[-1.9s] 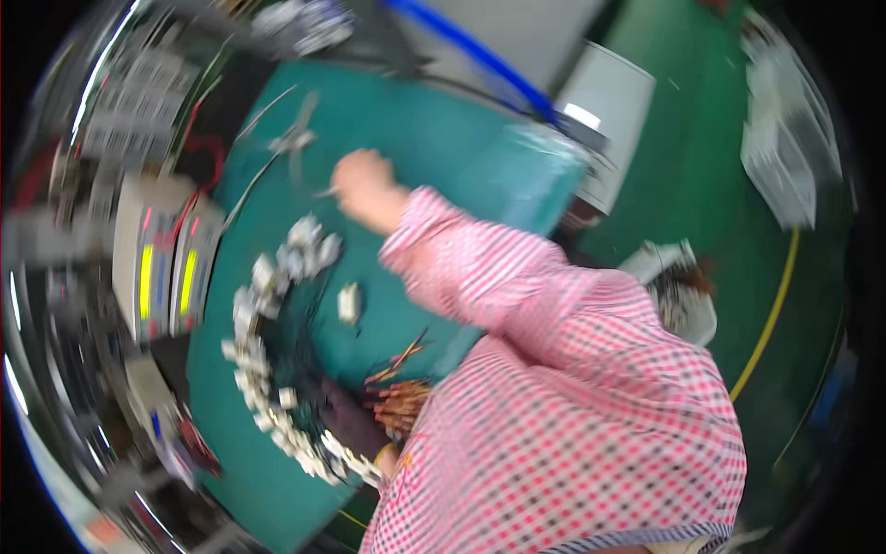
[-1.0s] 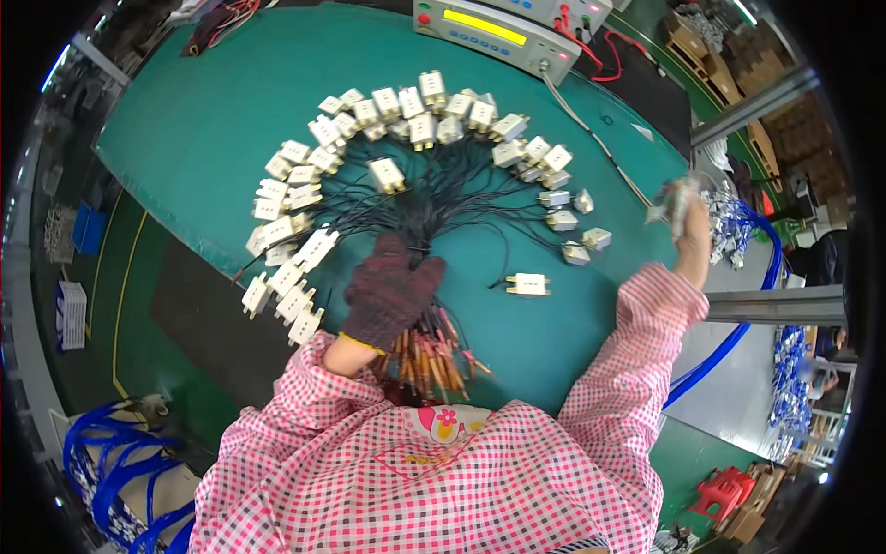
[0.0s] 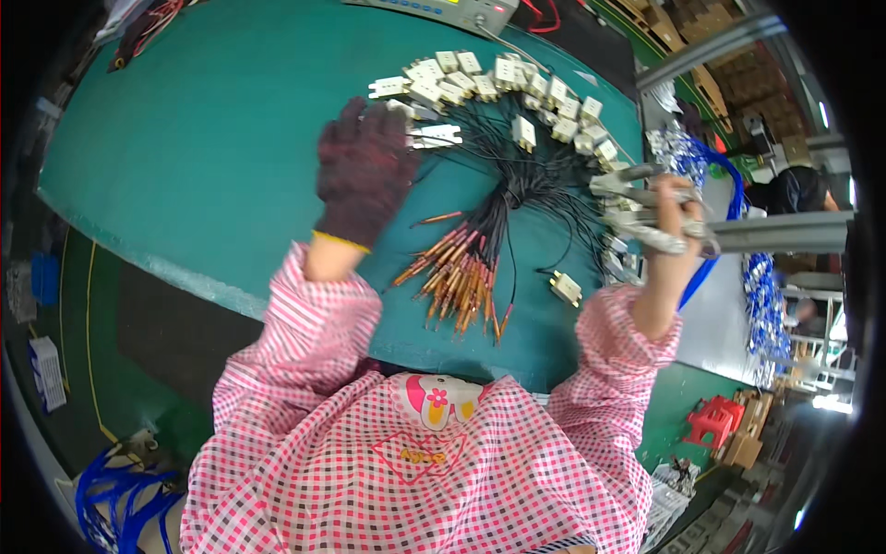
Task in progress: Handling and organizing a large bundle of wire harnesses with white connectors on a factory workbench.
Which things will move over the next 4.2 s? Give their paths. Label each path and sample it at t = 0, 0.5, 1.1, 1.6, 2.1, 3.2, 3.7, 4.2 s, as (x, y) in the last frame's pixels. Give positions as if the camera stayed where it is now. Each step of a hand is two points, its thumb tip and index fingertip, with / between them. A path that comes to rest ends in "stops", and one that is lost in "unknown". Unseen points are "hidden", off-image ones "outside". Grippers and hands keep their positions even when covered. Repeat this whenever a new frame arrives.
pair of tape-wrapped test clips: (644, 212) (762, 205) (561, 294) (538, 261) (501, 185) (417, 207) (482, 122) (478, 127)
bundle of black wires with white connectors: (515, 187) (524, 191) (521, 188) (533, 178) (514, 190) stops
white connector with black lead 1: (391, 196) (397, 190) (397, 190) (397, 190) (397, 190) (391, 154) (416, 145) (414, 159)
left hand: (421, 146)/(411, 118) (484, 284)/(488, 268) (482, 280)/(489, 228) (478, 260)/(473, 210) (397, 203)/(392, 166) (389, 167)/(387, 137) (399, 140)/(415, 151) (394, 147)/(410, 160)
right hand: (666, 198)/(664, 185) (745, 168)/(750, 167) (542, 283)/(553, 270) (481, 264)/(493, 241) (471, 198)/(461, 188) (406, 221)/(401, 199) (454, 134)/(440, 116) (454, 147)/(434, 128)

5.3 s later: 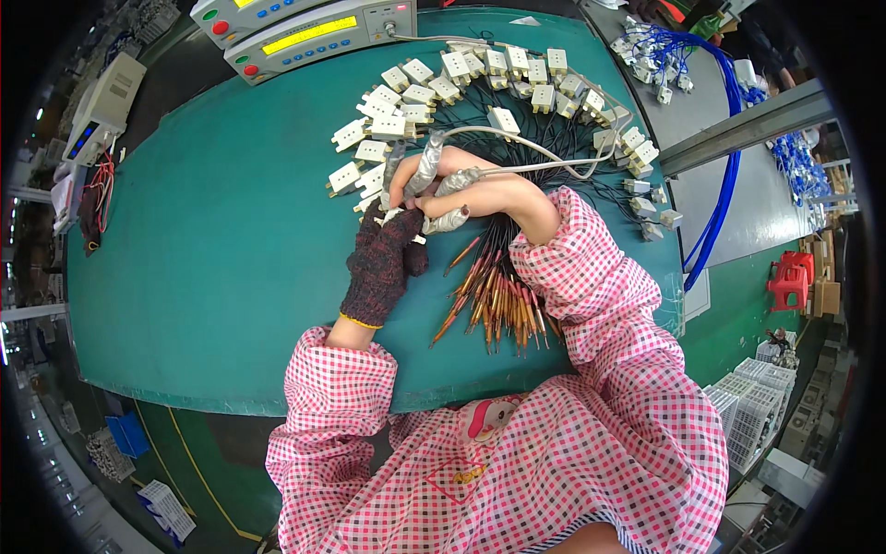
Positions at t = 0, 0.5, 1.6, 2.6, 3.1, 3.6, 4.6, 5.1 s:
pair of tape-wrapped test clips: (433, 184) (424, 185) (442, 144) (446, 166) (434, 183) (433, 182) (437, 164) (516, 103)
white connector with black lead 1: (396, 219) (391, 221) (431, 257) stops
white connector with black lead 2: hidden hidden (392, 197) (401, 222) (405, 228) (405, 226) (405, 227) (450, 286)
left hand: (410, 215)/(409, 205) (413, 216)/(409, 206) (404, 231)/(393, 207) (387, 225)/(394, 200) (392, 233)/(392, 209) (393, 229)/(394, 206) (384, 233)/(398, 209) (434, 203)/(403, 157)
right hand: (430, 211)/(400, 204) (424, 209)/(398, 208) (431, 158)/(413, 152) (435, 184)/(412, 182) (428, 203)/(399, 205) (428, 205)/(401, 204) (431, 182)/(408, 177) (499, 91)/(491, 79)

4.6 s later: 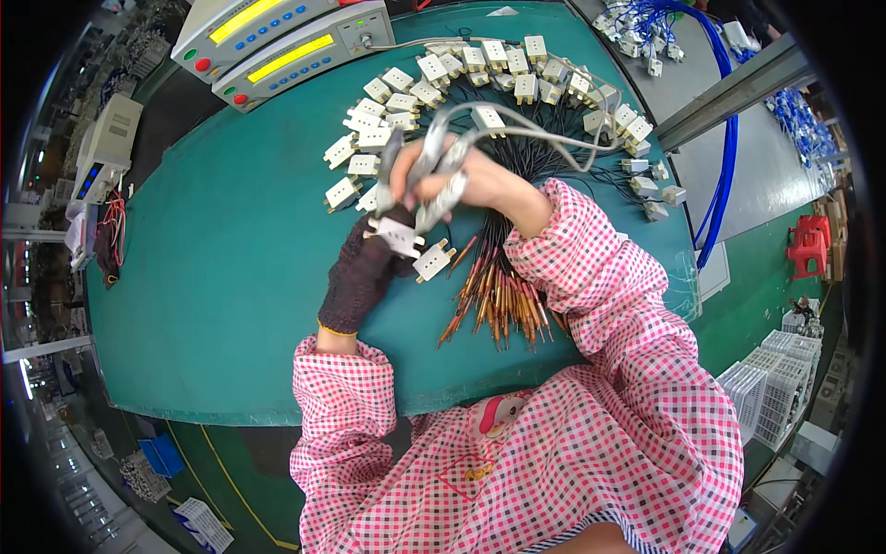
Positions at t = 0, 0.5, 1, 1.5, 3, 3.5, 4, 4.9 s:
pair of tape-wrapped test clips: (426, 169) (500, 98) (505, 91) (505, 93) (453, 140) (453, 137) (471, 110) (453, 138)
white connector with black lead 2: (397, 235) (440, 290) stops
white connector with black lead 3: hidden (419, 162) (416, 180) (421, 179) (420, 188) (423, 189) (457, 240) (463, 238)
white connector with black lead 4: hidden (372, 191) (372, 191) (372, 191) (372, 191) (372, 191) (372, 191) (391, 196)
left hand: (385, 241)/(398, 216) (434, 207)/(397, 165) (418, 194)/(393, 168) (419, 201)/(403, 170) (408, 194)/(408, 177) (399, 188)/(409, 173) (422, 212)/(417, 200) (391, 200)/(387, 175)
right hand: (423, 188)/(400, 185) (481, 88)/(472, 77) (488, 86)/(478, 76) (491, 82)/(474, 77) (449, 164)/(429, 160) (447, 166)/(427, 162) (452, 108)/(434, 99) (437, 155)/(420, 153)

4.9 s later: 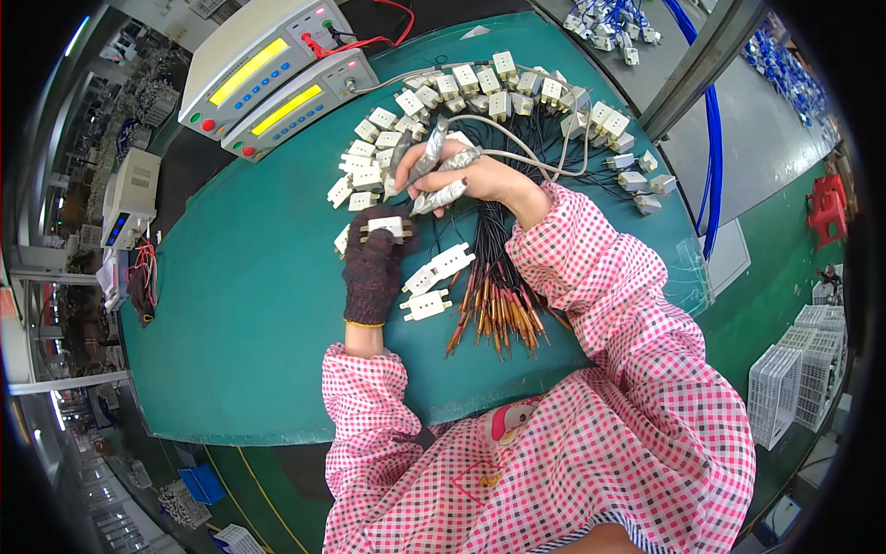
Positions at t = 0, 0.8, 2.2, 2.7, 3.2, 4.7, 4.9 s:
pair of tape-wrapped test clips: (429, 169) (421, 196) (409, 232) (413, 239) (407, 213) (394, 220) (396, 217)
white connector with black lead 3: (451, 260) (451, 260) (480, 271) (468, 272) stops
white connector with black lead 4: (386, 229) (406, 233) hidden hidden (427, 281) stops
white connector with black lead 5: (342, 240) (342, 240) (342, 240) (342, 240) (361, 259) (387, 273) (391, 266)
left hand: (385, 232)/(381, 209) (405, 234)/(401, 212) (459, 312)/(456, 290) (393, 277)/(374, 270) (381, 249)/(348, 250) (393, 276)/(391, 261) (406, 279)/(393, 264)
right hand: (417, 187)/(402, 187) (427, 213)/(402, 220) (411, 242)/(409, 244) (425, 251)/(400, 250) (410, 232)/(394, 234) (405, 235)/(372, 246) (408, 241)/(377, 246)

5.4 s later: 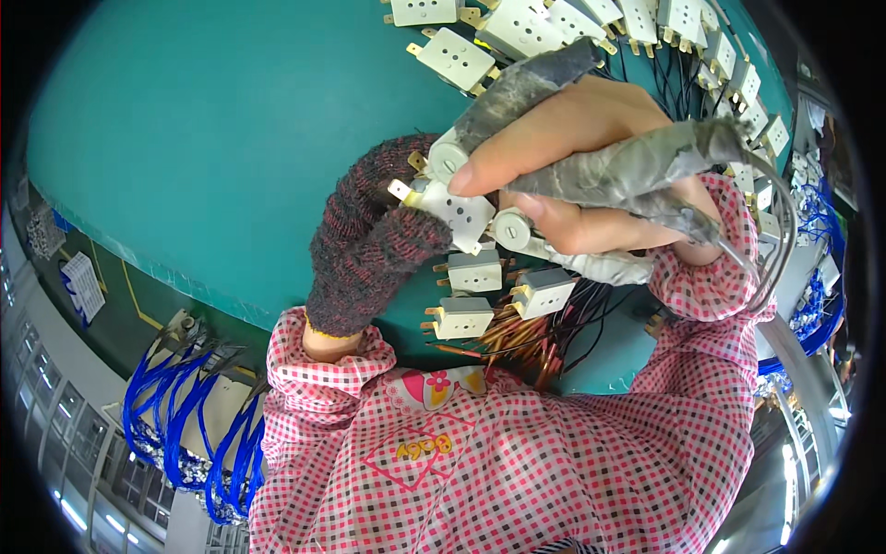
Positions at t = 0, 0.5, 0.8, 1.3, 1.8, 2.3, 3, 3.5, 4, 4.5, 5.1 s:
pair of tape-wrapped test clips: (574, 173) (567, 233) (592, 161) (608, 90) (600, 136) (602, 147) (597, 169) (538, 314) (553, 268) (630, 102) (630, 98)
white connector with black lead 5: (454, 213) (453, 253) (449, 254) (438, 257) stops
white connector with black lead 6: (457, 58) (457, 58) (457, 58) (464, 85) (474, 175) (479, 199) (475, 217) (445, 246) (445, 254) (488, 253) (488, 253)
white connector with black lead 7: (523, 28) (523, 28) (523, 28) (523, 28) (523, 28) (523, 28) (523, 28) (523, 28) (520, 131) (525, 132) (511, 131)
left hand: (434, 223)/(410, 157) (435, 272)/(426, 229) (440, 281)/(440, 247) (447, 119)/(451, 52) (462, 217)/(453, 101) (465, 242)/(462, 119) (469, 256)/(459, 120) (396, 49)/outside (486, 155)/(501, 79) (477, 160)/(479, 67) (458, 149)/(459, 70)
right hand: (543, 202)/(480, 184) (501, 280)/(475, 247) (619, 217)/(557, 174) (577, 96)/(545, 44) (588, 159)/(538, 145) (572, 183)/(512, 176) (546, 188)/(508, 197) (530, 312)/(512, 287) (542, 295)/(479, 275) (623, 139)/(565, 122) (605, 123)/(550, 106)

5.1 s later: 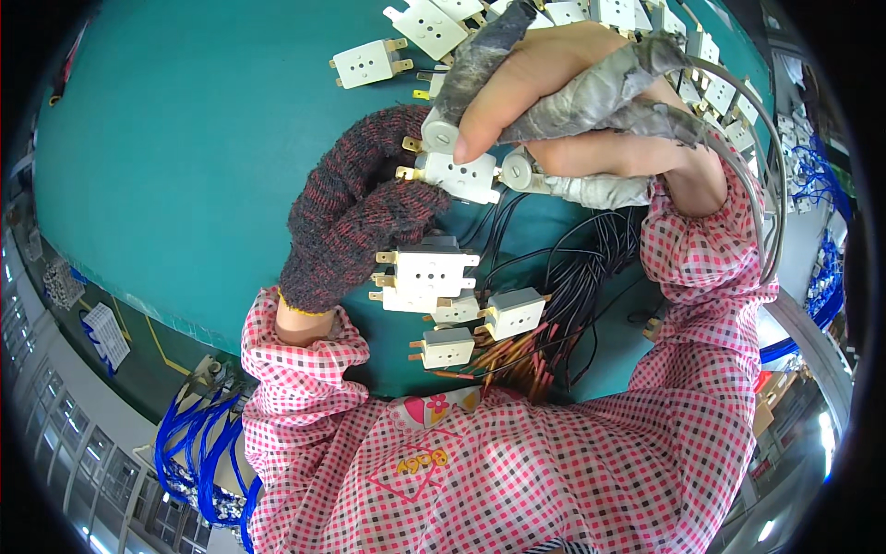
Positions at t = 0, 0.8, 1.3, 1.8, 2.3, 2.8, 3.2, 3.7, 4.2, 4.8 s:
pair of tape-wrapped test clips: (561, 118) (549, 161) (563, 141) (553, 147) (584, 114) (587, 26) (561, 36) (557, 52) (579, 63) (566, 85)
white connector with black lead 7: (458, 175) (472, 208) (462, 192) (469, 197) (486, 225) (479, 237) stops
white connector with black lead 8: (440, 86) (440, 86) (440, 86) (440, 86) (440, 86) (440, 86) (479, 95) (486, 126) (493, 150) (494, 165)
left hand: (417, 198)/(411, 121) (433, 233)/(424, 139) (430, 213)/(426, 131) (434, 211)/(427, 132) (442, 245)/(461, 180) (468, 168)/(417, 99) (482, 170)/(435, 97) (481, 182)/(425, 109) (464, 182)/(443, 114) (457, 187)/(445, 121)
right hand: (542, 149)/(482, 147) (548, 208)/(487, 189) (579, 195)/(514, 195) (550, 195)/(479, 179) (551, 140)/(500, 145) (543, 4)/outside (522, 25)/(476, 5) (529, 54)/(477, 39) (556, 83)/(512, 75) (562, 130)/(502, 125)

